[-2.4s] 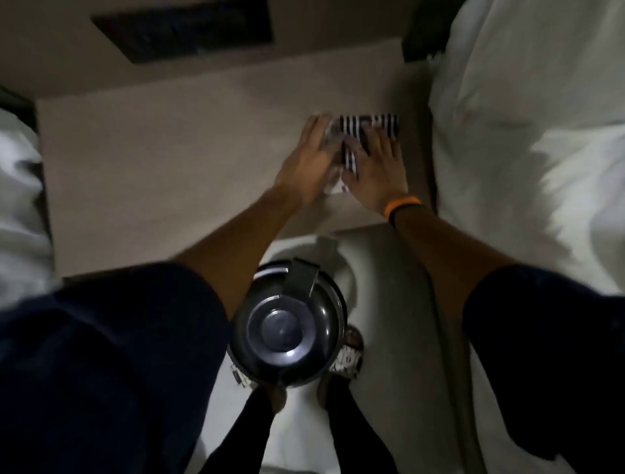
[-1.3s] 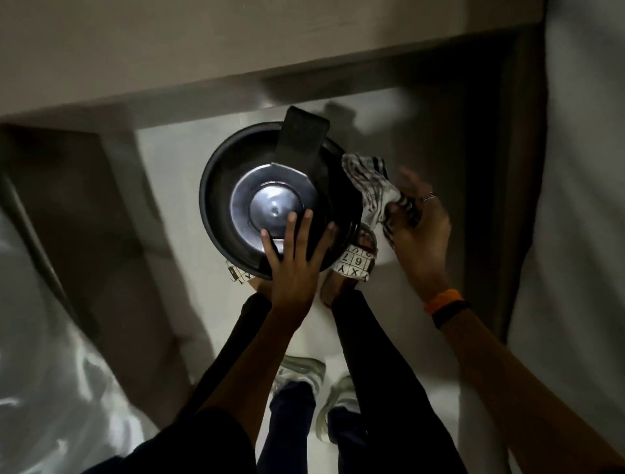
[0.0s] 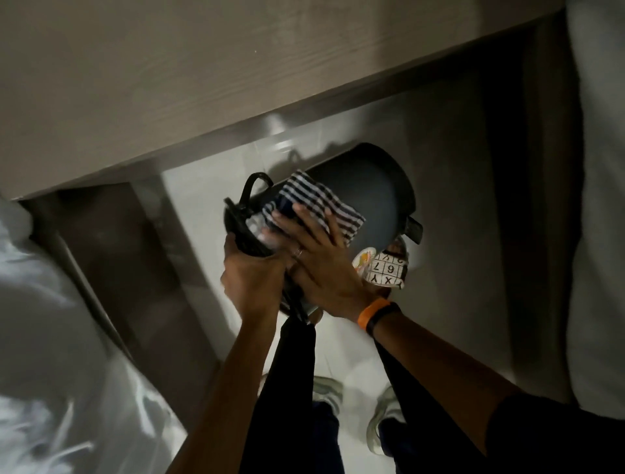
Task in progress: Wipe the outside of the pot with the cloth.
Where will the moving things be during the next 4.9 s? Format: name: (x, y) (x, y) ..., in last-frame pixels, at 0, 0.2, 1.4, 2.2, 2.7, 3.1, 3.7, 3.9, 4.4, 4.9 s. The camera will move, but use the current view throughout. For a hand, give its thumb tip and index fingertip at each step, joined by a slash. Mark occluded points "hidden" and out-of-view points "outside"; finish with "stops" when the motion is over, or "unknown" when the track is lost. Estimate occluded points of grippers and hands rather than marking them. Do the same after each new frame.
black-and-white checked cloth: (305, 208) (358, 184) (365, 215) (321, 205) (348, 196) (337, 235) (316, 245) (336, 244) (354, 185) (360, 199)
dark lidded pot (pedal bin): (322, 220) (308, 233) (301, 213) (309, 223) (327, 246) (327, 276) (296, 240) (304, 217) (309, 198) (314, 193)
left hand: (287, 252)/(248, 233) (290, 261)/(246, 237) (304, 265)/(252, 230) (313, 267)/(264, 232) (293, 240)/(271, 203) (272, 251)/(270, 210) (252, 217)/(232, 197) (264, 191)/(240, 175) (310, 212)/(262, 158) (328, 246)/(273, 183)
right hand: (291, 255)/(277, 223) (340, 193)/(335, 177) (355, 228)/(365, 198) (307, 237)/(299, 209) (351, 195)/(340, 188) (326, 243)/(320, 226) (304, 292)/(294, 274) (330, 264)/(328, 257) (338, 202)/(349, 171) (349, 212)/(365, 184)

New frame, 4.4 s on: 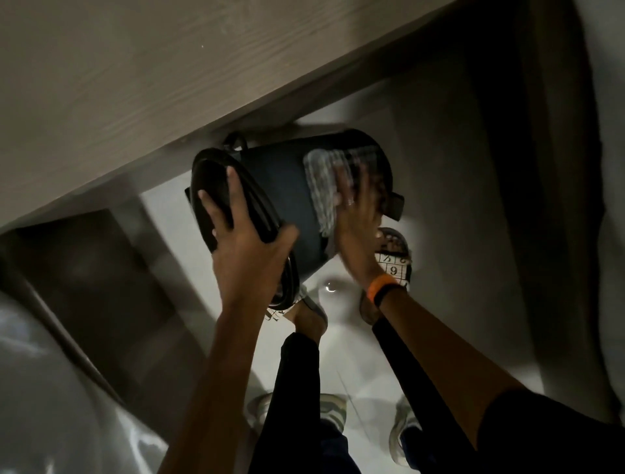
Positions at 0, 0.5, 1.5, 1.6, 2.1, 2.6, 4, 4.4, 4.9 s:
black-and-white checked cloth: (340, 186) (348, 201) (329, 172) (312, 188) (320, 207) (355, 167) (362, 223) (380, 182) (342, 218)
dark lidded pot (pedal bin): (288, 207) (294, 201) (276, 193) (272, 191) (284, 197) (280, 193) (309, 206) (304, 216) (311, 218)
left hand: (291, 223)/(231, 169) (317, 258)/(245, 195) (312, 230)/(234, 175) (299, 218)/(216, 170) (259, 198)/(213, 191) (314, 248)/(248, 183) (318, 258)/(263, 186) (286, 200)/(227, 164) (313, 257)/(266, 191)
right hand: (324, 207)/(333, 171) (336, 217)/(352, 183) (329, 188)/(332, 156) (308, 226)/(308, 189) (308, 233)/(317, 193) (346, 190)/(358, 162) (336, 239)/(363, 212) (370, 207)/(384, 177) (314, 284)/(328, 228)

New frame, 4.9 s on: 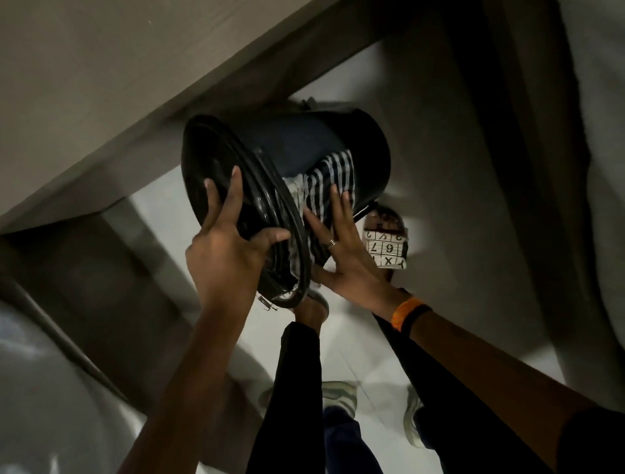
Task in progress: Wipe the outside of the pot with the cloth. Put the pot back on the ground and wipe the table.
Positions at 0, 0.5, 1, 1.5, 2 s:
black-and-white checked cloth: (320, 192) (328, 181) (323, 142) (366, 195) (377, 177)
dark lidded pot (pedal bin): (283, 191) (276, 181) (276, 191) (273, 213) (288, 231)
left hand: (290, 230)/(235, 166) (282, 239)/(218, 165) (264, 234)/(210, 162) (337, 289)/(318, 235) (357, 291)/(339, 262)
right hand: (298, 262)/(306, 203) (295, 243)/(314, 184) (316, 190)/(319, 130) (360, 212)/(357, 205) (376, 195)/(367, 179)

